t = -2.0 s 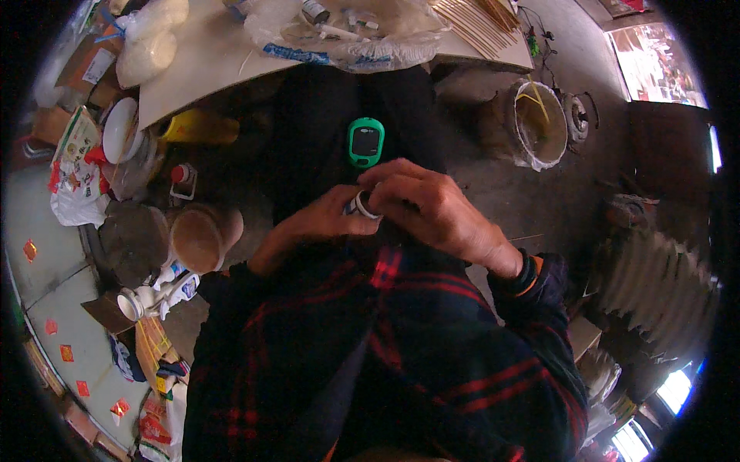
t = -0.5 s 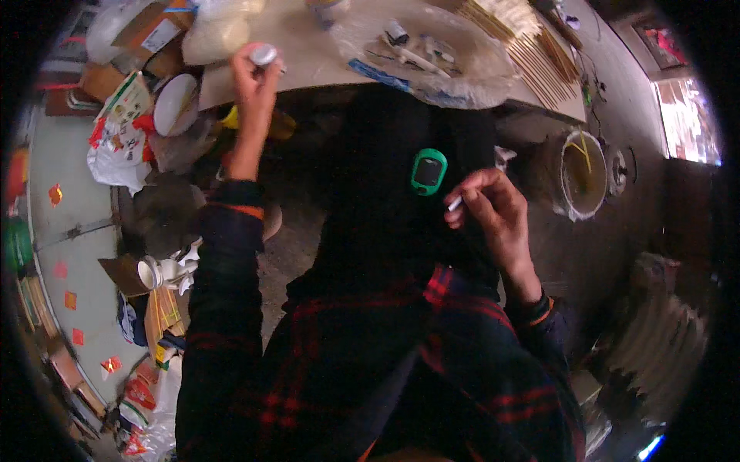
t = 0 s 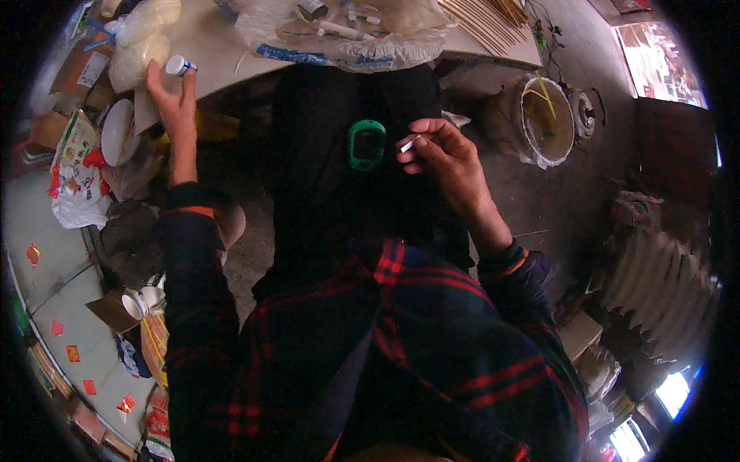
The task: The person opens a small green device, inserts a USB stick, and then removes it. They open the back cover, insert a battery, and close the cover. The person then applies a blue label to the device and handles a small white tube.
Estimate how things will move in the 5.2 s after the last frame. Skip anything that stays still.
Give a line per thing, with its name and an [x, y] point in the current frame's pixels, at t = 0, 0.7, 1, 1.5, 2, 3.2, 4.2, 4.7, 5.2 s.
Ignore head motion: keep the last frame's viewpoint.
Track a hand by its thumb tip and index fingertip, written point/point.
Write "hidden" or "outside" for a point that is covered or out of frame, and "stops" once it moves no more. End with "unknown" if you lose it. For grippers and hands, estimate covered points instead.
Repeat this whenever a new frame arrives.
green glucose meter: [367, 146] [367, 146] [372, 159] [380, 162] [376, 160] [370, 163] [387, 176] [385, 180] [377, 169]
blue and white test strip: [407, 146] [411, 158] [422, 167] [426, 167] [423, 161] [427, 156] [402, 140] [396, 147] [383, 135]
left hand: [187, 70]/[156, 63] [348, 131]/[352, 121] [355, 140]/[357, 133] [363, 151]/[365, 138] [345, 138]/[354, 133] [335, 138]/[371, 134] [360, 152]/[389, 150] [361, 156]/[388, 154] [351, 145]/[384, 150]
right hand: [419, 139]/[412, 128] [428, 150]/[419, 147] [437, 166]/[430, 163] [439, 164]/[431, 154] [434, 161]/[421, 153] [430, 157]/[421, 154] [405, 145]/[402, 141] [398, 151]/[397, 149] [411, 139]/[400, 137]

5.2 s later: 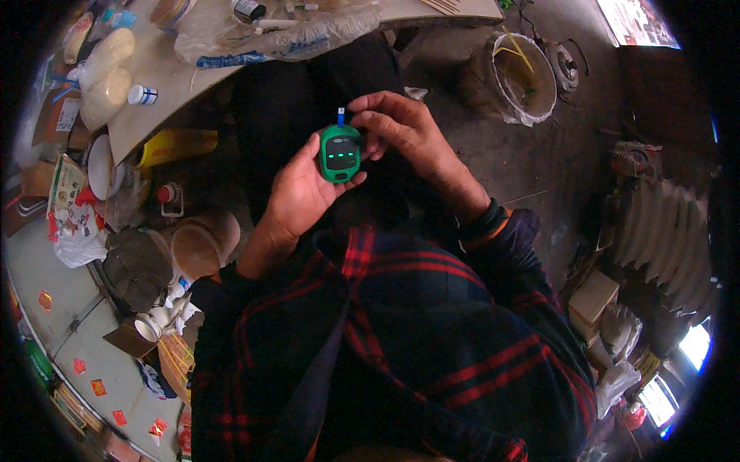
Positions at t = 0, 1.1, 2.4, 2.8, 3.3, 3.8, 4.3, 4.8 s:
green glucose meter: [340, 152] [181, 100] [178, 75] stops
blue and white test strip: [341, 117] [166, 76] [171, 59] stops
white lancing pen: [276, 23] [276, 23] [297, 84] [292, 121] [310, 132] [305, 127] [293, 122] [325, 124]
white lancing pen cap: hidden hidden [326, 123] [331, 136] [342, 123] [345, 116] [362, 99] hidden
left hand: [311, 134]/[347, 132] [164, 102]/[185, 82] [172, 106]/[174, 85] [264, 115]/[274, 102] [306, 137]/[305, 119] [290, 131]/[296, 122] [264, 124]/[283, 122] [295, 129]/[322, 132]
right hand: [368, 115]/[359, 116] [264, 19]/[263, 14] [299, 50]/[273, 71] [318, 107]/[307, 136] [349, 111]/[344, 127] [341, 124]/[336, 112] [362, 106]/[353, 94] [353, 98]/[345, 96]

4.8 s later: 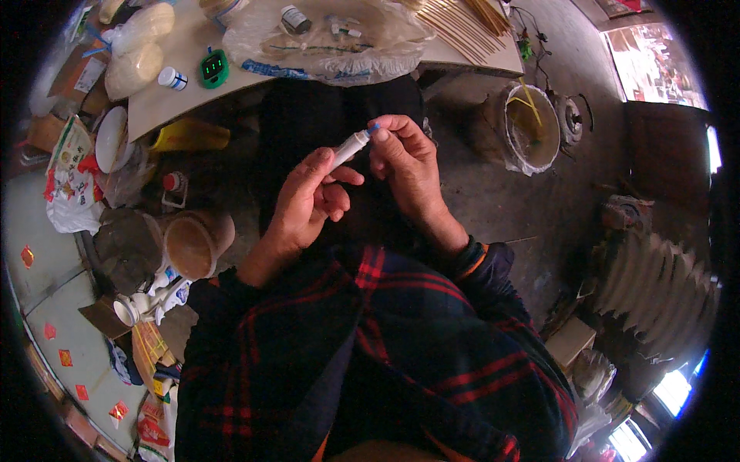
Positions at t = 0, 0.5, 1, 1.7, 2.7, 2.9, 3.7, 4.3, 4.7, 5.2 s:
white lancing pen: [348, 150] [358, 160] [358, 162] [348, 160] [360, 166] [363, 172] [359, 178] [364, 171] [357, 175] [338, 180]
white lancing pen cap: hidden hidden hidden hidden [394, 149] [394, 157] [389, 163] [386, 161] [379, 170] [386, 172]
left hand: [320, 150]/[343, 156] [333, 156]/[365, 179] [332, 159]/[364, 181] [324, 158]/[356, 177] [338, 168]/[352, 191] [343, 171]/[357, 196] [342, 172]/[357, 205] [340, 170]/[347, 196] [342, 179]/[342, 191] [342, 183]/[341, 172]
right hand: [380, 132]/[372, 128] [389, 125]/[379, 121] [386, 126]/[377, 125] [376, 130]/[370, 129] [393, 157]/[384, 142] [393, 168]/[383, 155] [383, 173]/[383, 162] [380, 162]/[381, 155] [379, 176]/[375, 168] [363, 200]/[358, 188]

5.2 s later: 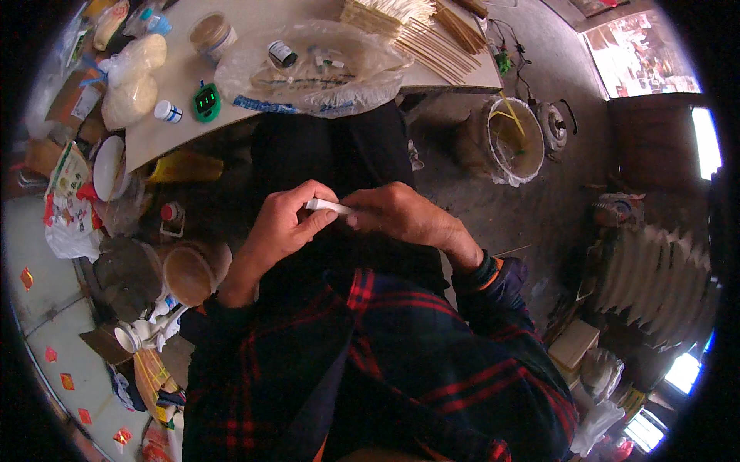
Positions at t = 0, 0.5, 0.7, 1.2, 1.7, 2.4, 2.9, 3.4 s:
white lancing pen: [330, 207] [385, 163] [383, 163] [388, 166] [385, 162] [366, 180] [362, 178] [360, 178]
white lancing pen cap: [374, 197] [380, 198] [383, 199] [371, 194] [352, 180] [338, 181] stops
left hand: [333, 209]/[332, 199] [289, 173]/[301, 171] [304, 182]/[306, 168] [313, 183]/[310, 164] [326, 185]/[317, 156] stops
right hand: [354, 224]/[348, 213] [382, 174]/[369, 165] [380, 173]/[373, 165] [382, 174]/[373, 158] [370, 179]/[368, 158] [344, 195]/[351, 169] stops

